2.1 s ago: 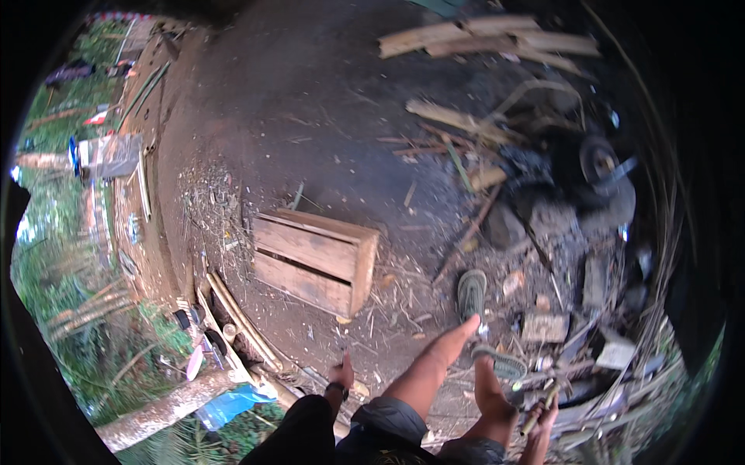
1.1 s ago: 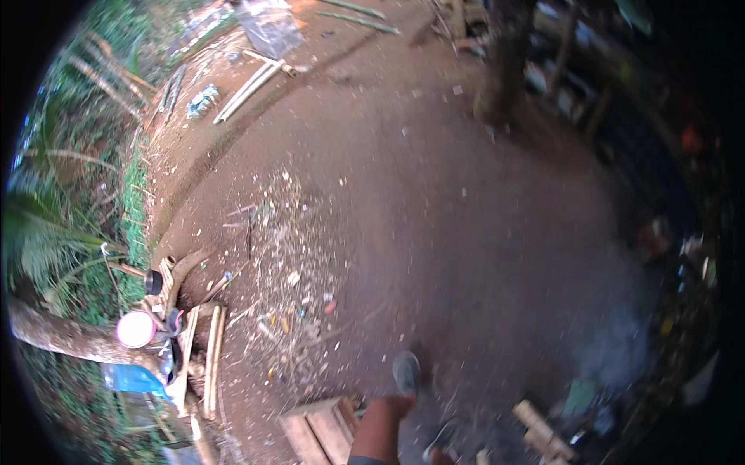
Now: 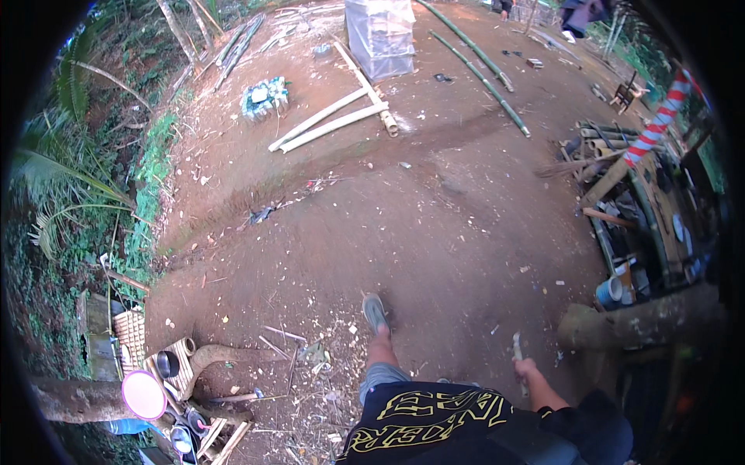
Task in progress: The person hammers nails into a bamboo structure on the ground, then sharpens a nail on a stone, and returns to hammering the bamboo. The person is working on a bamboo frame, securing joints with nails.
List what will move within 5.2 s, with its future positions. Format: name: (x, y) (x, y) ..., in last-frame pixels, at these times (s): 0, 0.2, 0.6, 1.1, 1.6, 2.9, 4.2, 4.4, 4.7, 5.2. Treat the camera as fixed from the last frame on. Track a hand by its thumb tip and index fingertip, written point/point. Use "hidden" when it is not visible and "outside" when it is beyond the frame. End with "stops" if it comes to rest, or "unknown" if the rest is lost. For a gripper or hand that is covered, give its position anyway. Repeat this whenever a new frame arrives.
claw hammer: (519, 355) (485, 290) (424, 242) (382, 157) (351, 153) (365, 99) (366, 104) stops
metal nail: hidden hidden (232, 177) (238, 132) (243, 107) (373, 94) (373, 106) stops
left hand: (347, 427)/(348, 432) (317, 373)/(319, 378) (235, 181)/(235, 185) (240, 243)/(241, 249) (244, 108)/(243, 108) (371, 94)/(374, 94) (374, 106)/(376, 104) stops
right hand: (517, 359)/(519, 368) (482, 300)/(483, 310) (421, 251)/(424, 257) (376, 164)/(379, 169) (345, 154)/(344, 159) (362, 97)/(358, 97) (363, 103)/(360, 105) stops

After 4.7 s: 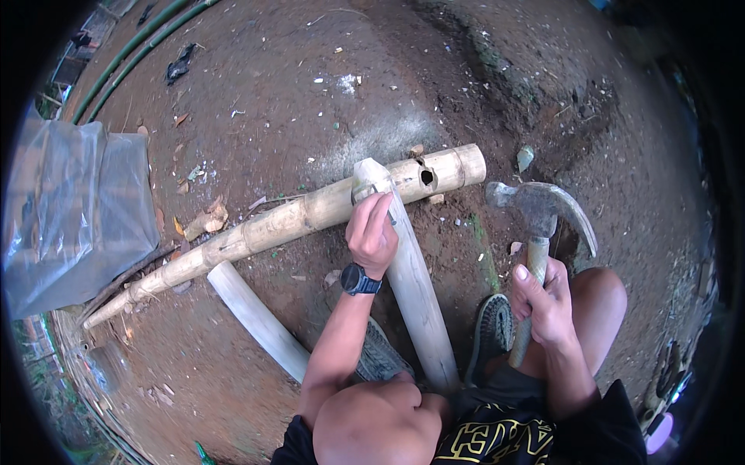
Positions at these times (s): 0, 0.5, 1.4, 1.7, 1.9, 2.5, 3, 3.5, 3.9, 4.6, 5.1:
claw hammer: (538, 244) (535, 241) (529, 243) (491, 260) (481, 260) (449, 251) (453, 255) (451, 254) (450, 237) (463, 240) (445, 246)
metal nail: (388, 213) (384, 214) (382, 213) (388, 213) (394, 212) (390, 208) (393, 204) (394, 205) (390, 197) (390, 189) (388, 197)
left hand: (380, 209)/(388, 193) (378, 208)/(383, 194) (377, 204)/(382, 192) (378, 206)/(386, 194) (381, 204)/(387, 192) (383, 205)/(387, 190) (384, 200)/(384, 185) (385, 201)/(385, 188) (386, 197)/(383, 185) stops
right hand: (518, 268)/(520, 284) (516, 264)/(519, 283) (507, 266)/(514, 283) (476, 275)/(484, 286) (466, 277)/(472, 281) (431, 269)/(436, 249) (428, 277)/(437, 259) (429, 274)/(436, 252) (436, 260)/(442, 262) (439, 267)/(437, 243) (432, 263)/(433, 241)

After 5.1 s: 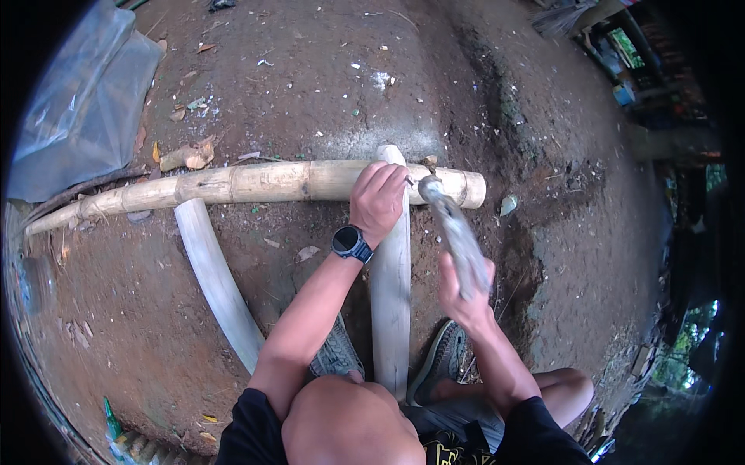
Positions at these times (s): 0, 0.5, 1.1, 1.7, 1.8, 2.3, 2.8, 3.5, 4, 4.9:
claw hammer: (461, 238) (451, 230) (488, 239) (475, 234) (474, 233) (467, 234) (465, 235) (467, 241) (466, 241) (464, 234)
left hand: (402, 178)/(406, 166) (403, 176)/(407, 165) (395, 175)/(391, 156) (401, 178)/(404, 162) (399, 176)/(402, 161) (383, 163)/(390, 138) (395, 139)/(392, 145) (395, 162)/(394, 150) (406, 170)/(407, 165) (405, 165)/(410, 160)
right hand: (445, 251)/(449, 232) (439, 253)/(445, 247) (463, 254)/(460, 256) (461, 247)/(455, 248) (459, 247)/(452, 249) (453, 247)/(449, 241) (450, 248)/(447, 242) (441, 254)/(443, 254) (432, 248)/(441, 237) (440, 241)/(446, 226)

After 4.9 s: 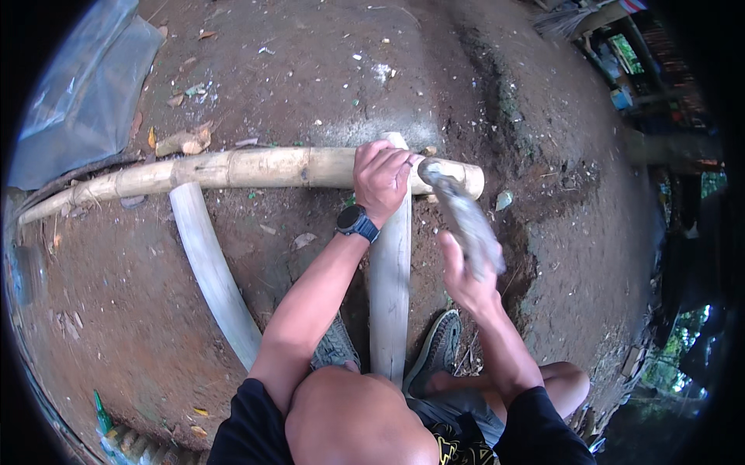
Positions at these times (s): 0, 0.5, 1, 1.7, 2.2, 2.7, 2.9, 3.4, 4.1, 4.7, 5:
claw hammer: (466, 221) (455, 212) (481, 238) (462, 222) (450, 207) (496, 239) (496, 240) (487, 228) (458, 198) (473, 229) (473, 222)
metal nail: (409, 163) (408, 162) (408, 158) (406, 165) (406, 162) (406, 159) (406, 149) (403, 159) (418, 156) (432, 153) (432, 153)
short pale bamboo piece with tapered end: (390, 260) (390, 259) (388, 257) (388, 266) (387, 258) (389, 261) (387, 253) (384, 262) (387, 261) (390, 248) (391, 245)
left hand: (406, 154)/(411, 148) (408, 155)/(411, 152) (407, 155)/(411, 152) (401, 153)/(406, 147) (405, 154)/(410, 148) (406, 154)/(411, 148) (403, 150)/(408, 144) (404, 147)/(407, 142) (400, 148)/(407, 141) (371, 127)/(373, 125) (395, 130)/(397, 132)
right hand: (442, 227)/(448, 213) (445, 231)/(452, 215) (438, 237)/(446, 218) (442, 229)/(448, 209) (446, 229)/(450, 213) (447, 237)/(451, 224) (447, 241)/(453, 224) (450, 231)/(453, 220) (455, 210)/(457, 215) (450, 251)/(453, 244) (451, 238)/(451, 239)

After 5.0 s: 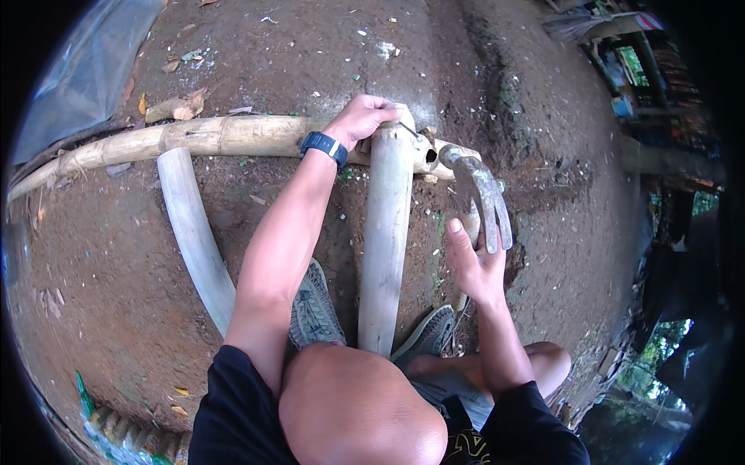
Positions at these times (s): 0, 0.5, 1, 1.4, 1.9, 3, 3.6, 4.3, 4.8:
claw hammer: (476, 209) (496, 193) (507, 198) (490, 213) (480, 201) (486, 191) (473, 180) (511, 206) (458, 182)
short pale bamboo piece with tapered end: (387, 227) (391, 224) (383, 226) (394, 227) (389, 235) (385, 242) stops
left hand: (400, 111)/(401, 114) (410, 122)/(402, 126) (403, 116)/(400, 121) (395, 126)/(396, 106) (416, 129)/(423, 121) (412, 126)/(418, 117) stops
right hand: (453, 224)/(451, 225) (479, 202)/(476, 217) (494, 198)/(489, 216) (474, 219)/(474, 206) (454, 210)/(453, 191) (460, 212)/(453, 195) (454, 202)/(455, 196) (466, 214)/(462, 201) (454, 198)/(452, 181)

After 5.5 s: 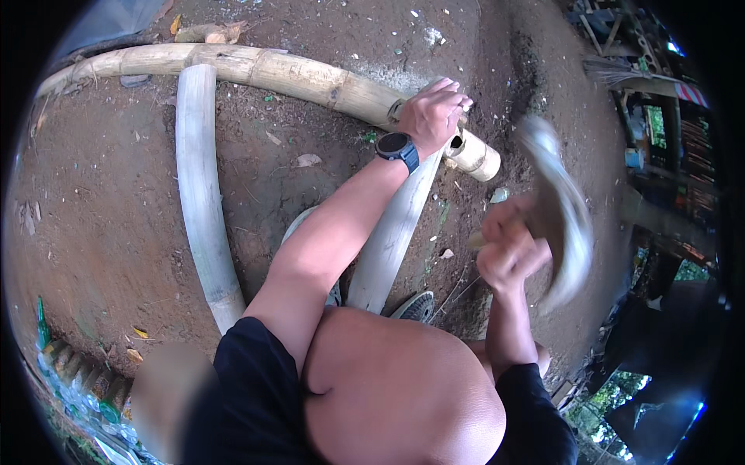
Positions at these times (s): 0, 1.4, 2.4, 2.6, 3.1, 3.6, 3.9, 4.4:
claw hammer: (549, 213) (519, 275) (502, 282) (500, 284) (494, 286) (493, 215) (506, 208) (506, 179)
short pale bamboo piece with tapered end: (399, 213) (402, 198) (390, 204) (386, 204) (385, 205) (412, 209) (401, 208) (395, 219)
left hand: (455, 113)/(465, 108) (444, 87)/(444, 91) (445, 92)/(424, 100) (445, 91)/(424, 100) (443, 93)/(423, 101) (429, 111)/(431, 93) (448, 118)/(454, 105) (449, 111)/(457, 104)
right hand: (493, 195)/(484, 200) (511, 279)/(497, 297) (499, 288)/(491, 278) (498, 288)/(487, 275) (491, 290)/(487, 269) (480, 221)/(484, 215) (476, 186)/(481, 179) (485, 176)/(485, 170)

